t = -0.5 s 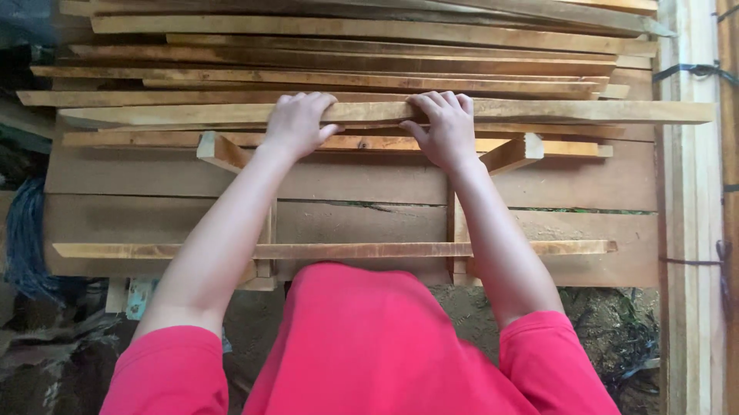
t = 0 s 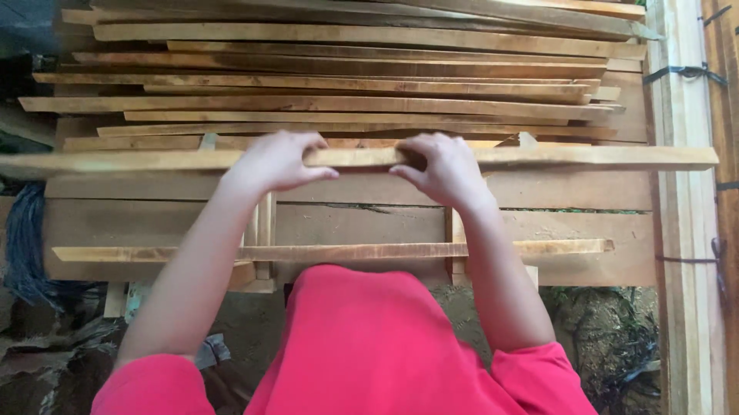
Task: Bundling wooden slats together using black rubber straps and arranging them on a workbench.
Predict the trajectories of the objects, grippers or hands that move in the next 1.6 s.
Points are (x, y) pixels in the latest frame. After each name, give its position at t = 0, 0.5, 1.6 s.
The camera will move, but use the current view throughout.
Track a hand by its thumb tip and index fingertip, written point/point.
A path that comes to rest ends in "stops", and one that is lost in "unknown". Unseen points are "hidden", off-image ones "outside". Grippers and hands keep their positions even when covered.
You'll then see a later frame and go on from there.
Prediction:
long pale wooden slat: (356, 158) (343, 169) (354, 217)
left hand: (330, 175)/(323, 156) (332, 183)/(334, 161) (340, 253)/(332, 205)
right hand: (397, 173)/(399, 150) (385, 184)/(387, 162) (372, 220)/(387, 211)

